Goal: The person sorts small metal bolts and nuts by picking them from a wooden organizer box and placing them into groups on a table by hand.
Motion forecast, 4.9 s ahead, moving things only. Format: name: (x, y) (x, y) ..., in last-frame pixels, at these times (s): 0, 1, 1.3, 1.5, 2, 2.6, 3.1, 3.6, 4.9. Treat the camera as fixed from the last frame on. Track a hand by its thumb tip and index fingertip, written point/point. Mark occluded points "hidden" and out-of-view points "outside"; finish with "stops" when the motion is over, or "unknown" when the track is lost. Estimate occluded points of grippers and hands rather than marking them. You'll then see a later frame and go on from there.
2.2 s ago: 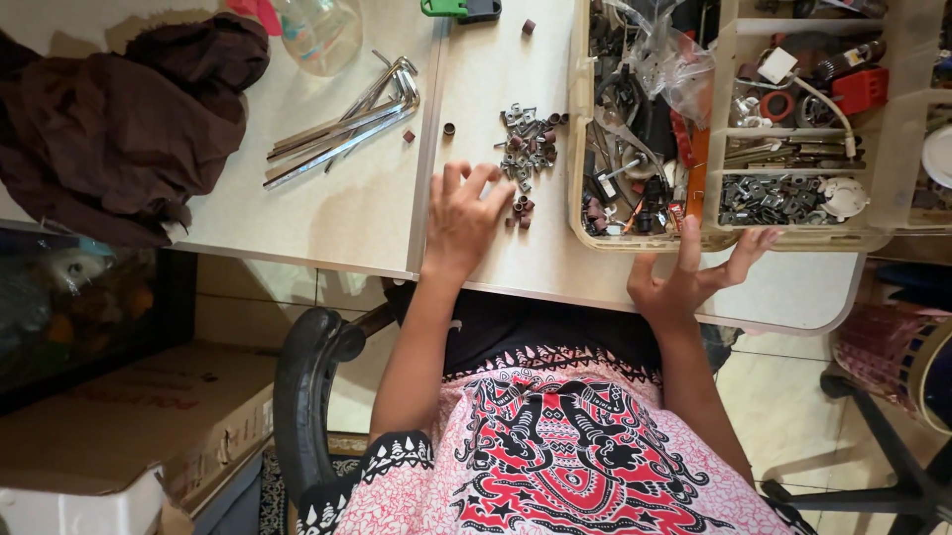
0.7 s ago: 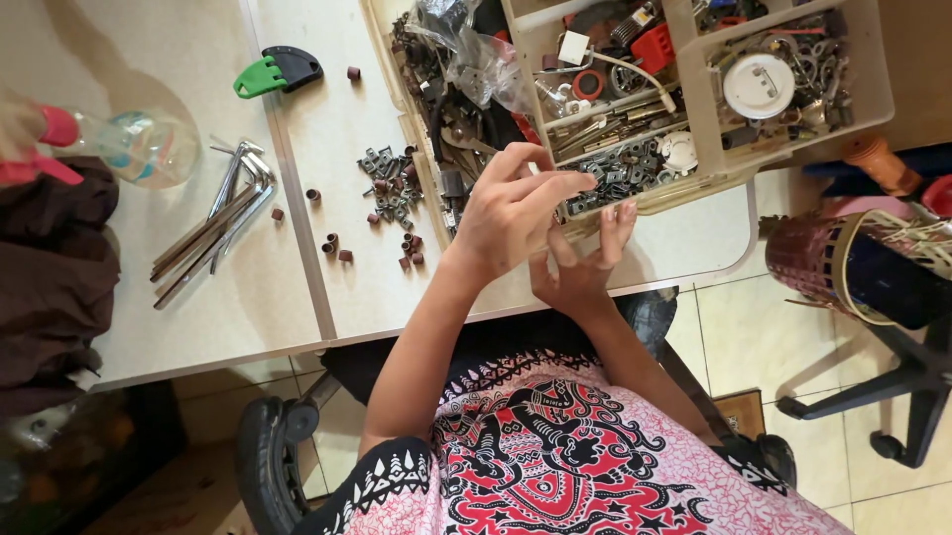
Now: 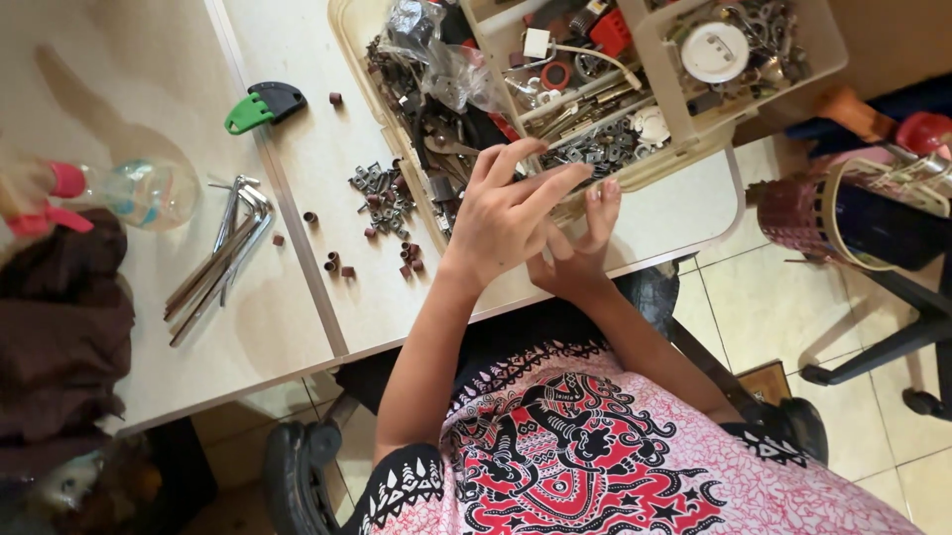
small silver screw: hidden hidden hidden hidden hidden hidden hidden (392, 225) (533, 178)
left hand: (554, 201)/(581, 168) (471, 421)/(435, 406) (434, 461)/(388, 447) (408, 469)/(355, 460) (332, 489)/(267, 484) (329, 287)/(286, 264) (395, 235)/(381, 226) (394, 236)/(382, 234) (525, 193)/(522, 180)
right hand: (533, 230)/(542, 212) (548, 232)/(538, 208) (546, 235)/(536, 210) (544, 236)/(533, 213) (535, 241)/(529, 211) (537, 249)/(535, 222) (525, 248)/(529, 221) (525, 248)/(525, 221) (526, 239)/(527, 218)

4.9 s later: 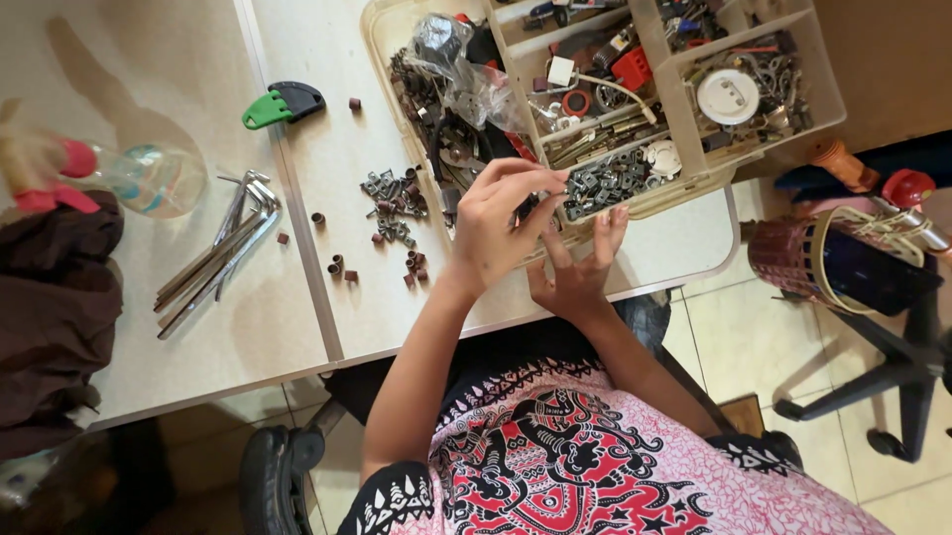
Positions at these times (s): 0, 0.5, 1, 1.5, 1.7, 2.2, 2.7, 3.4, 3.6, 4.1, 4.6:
small silver bolt with nut: hidden hidden hidden hidden hidden hidden hidden hidden hidden (400, 228) (519, 242)
left hand: (557, 197)/(557, 183) (562, 201)/(569, 176) (563, 206)/(569, 191) (561, 208)/(566, 193) (554, 208)/(554, 194) (372, 234)/(366, 235) (353, 232)/(340, 205) (346, 234)/(345, 195) (350, 245)/(351, 201) (395, 240)/(390, 226) (511, 252)/(513, 229)

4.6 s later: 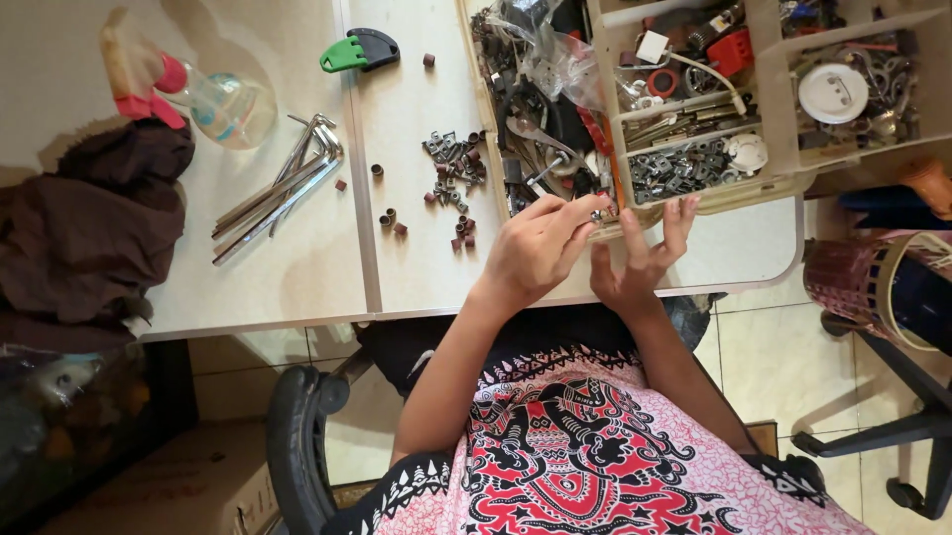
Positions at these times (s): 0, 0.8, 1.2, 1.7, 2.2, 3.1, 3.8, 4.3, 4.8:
small silver bolt with nut: (601, 215) (609, 233) (610, 234) (612, 238) (621, 237) (718, 169) stops
left hand: (589, 226)/(598, 200) (586, 237)/(606, 216) (585, 232)/(606, 212) (583, 240)/(610, 221) (593, 238)/(622, 215) (601, 209)/(609, 185) (598, 210)/(607, 180) (598, 209)/(607, 184) (600, 209)/(604, 188)
right hand: (600, 236)/(626, 213) (612, 241)/(617, 217) (613, 237)/(612, 229) (615, 246)/(613, 241) (620, 249)/(623, 242) (718, 180)/(727, 166) stops

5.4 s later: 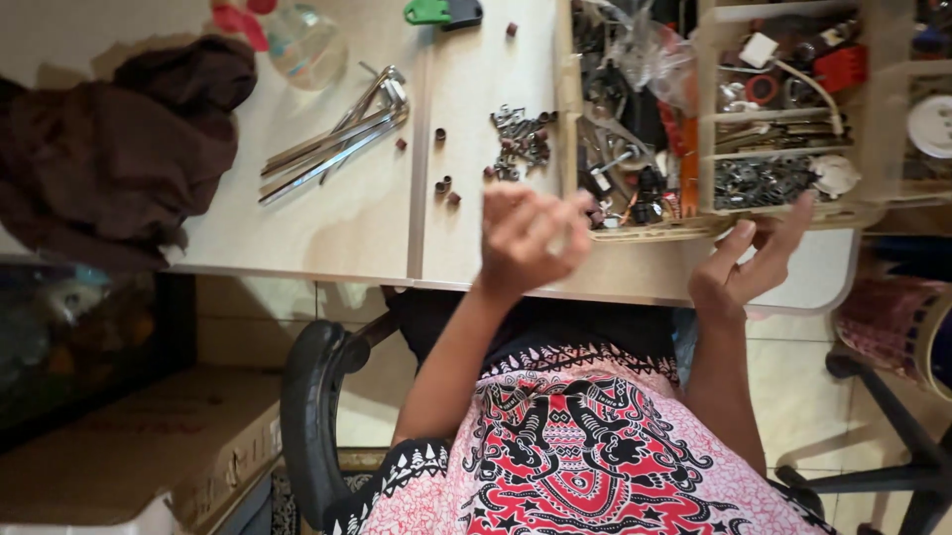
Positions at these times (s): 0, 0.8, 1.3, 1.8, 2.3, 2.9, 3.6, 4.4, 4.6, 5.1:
small silver screw: hidden hidden (568, 135) (753, 197) (739, 214) hidden hidden hidden hidden hidden
left hand: (574, 220)/(583, 195) (468, 128)/(493, 92) (568, 124)/(563, 96) (737, 202)/(760, 175) (736, 196)/(746, 192) (530, 211)/(516, 207) (489, 217)/(517, 200) (501, 214)/(494, 213) (495, 212)/(489, 209) (491, 211)/(487, 209)
right hand: (747, 226)/(808, 205) (687, 252)/(731, 237) (679, 252)/(727, 240) (681, 249)/(730, 237) (679, 250)/(730, 238) (680, 256)/(744, 241) (682, 254)/(738, 241) (677, 251)/(728, 236) stops

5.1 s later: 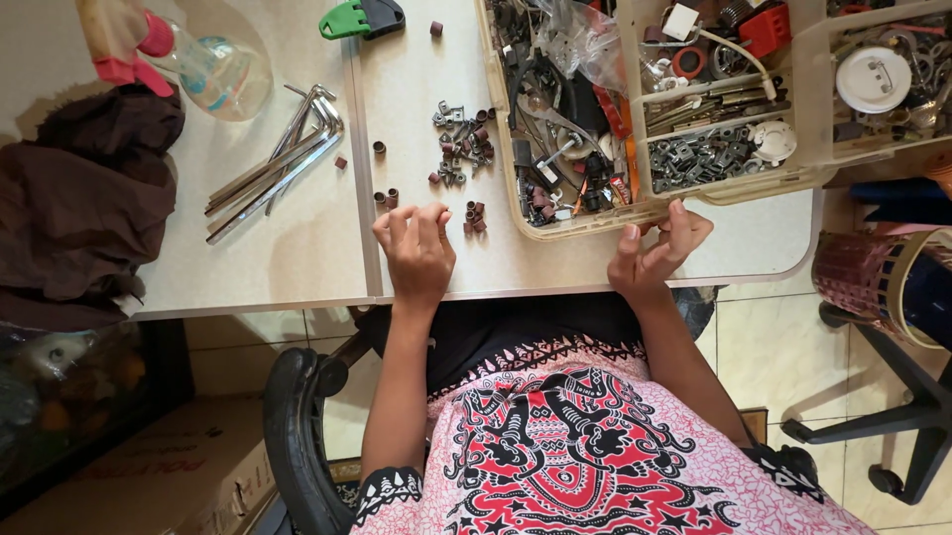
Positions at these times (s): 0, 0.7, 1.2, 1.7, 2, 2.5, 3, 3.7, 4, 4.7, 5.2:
tiny metal nut: (446, 213) (448, 212) (445, 211) (446, 209) (519, 202) (673, 185) hidden hidden hidden hidden hidden
left hand: (445, 209)/(441, 207) (445, 211)/(442, 208) (441, 211)/(439, 207) (439, 210)/(439, 206) (521, 201)/(516, 189) (654, 196)/(666, 174) (681, 195)/(689, 169) (681, 196)/(687, 120) (679, 203)/(686, 119) (676, 206)/(679, 118) (672, 207)/(670, 117)
right hand: (637, 226)/(679, 204) (635, 225)/(678, 205) (635, 226)/(677, 207) (635, 226)/(677, 207) (631, 224)/(677, 206) (630, 225)/(683, 210) (630, 230)/(677, 213) (639, 230)/(699, 231) (665, 213)/(694, 188) (674, 204)/(686, 157) (679, 209)/(694, 151)

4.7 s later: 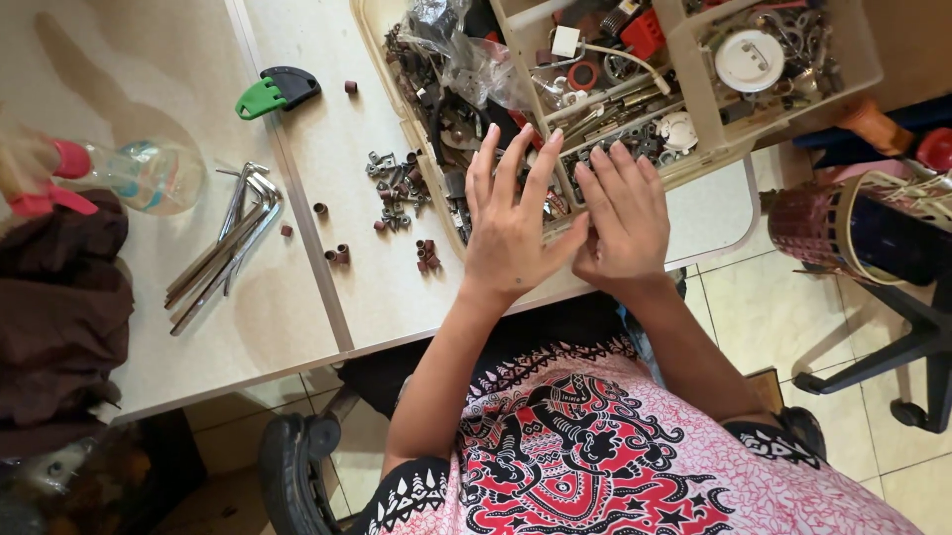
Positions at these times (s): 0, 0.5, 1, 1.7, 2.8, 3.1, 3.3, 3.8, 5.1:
small gray metal nut: hidden hidden hidden hidden (390, 232) (385, 233) (383, 237) (418, 252) hidden
left hand: (583, 214)/(555, 136) (580, 216)/(546, 137) (537, 229)/(528, 198) (394, 240)/(372, 224) (395, 240)/(385, 235) (389, 240)/(380, 240) (385, 238)/(376, 243) (413, 243)/(405, 246) (550, 176)/(570, 129)
right hand: (588, 209)/(583, 164) (595, 211)/(589, 158) (567, 239)/(575, 180) (553, 232)/(577, 202) (552, 232)/(576, 203) (553, 232)/(577, 203) (552, 234)/(576, 206) (552, 236)/(573, 207) (550, 242)/(571, 213)

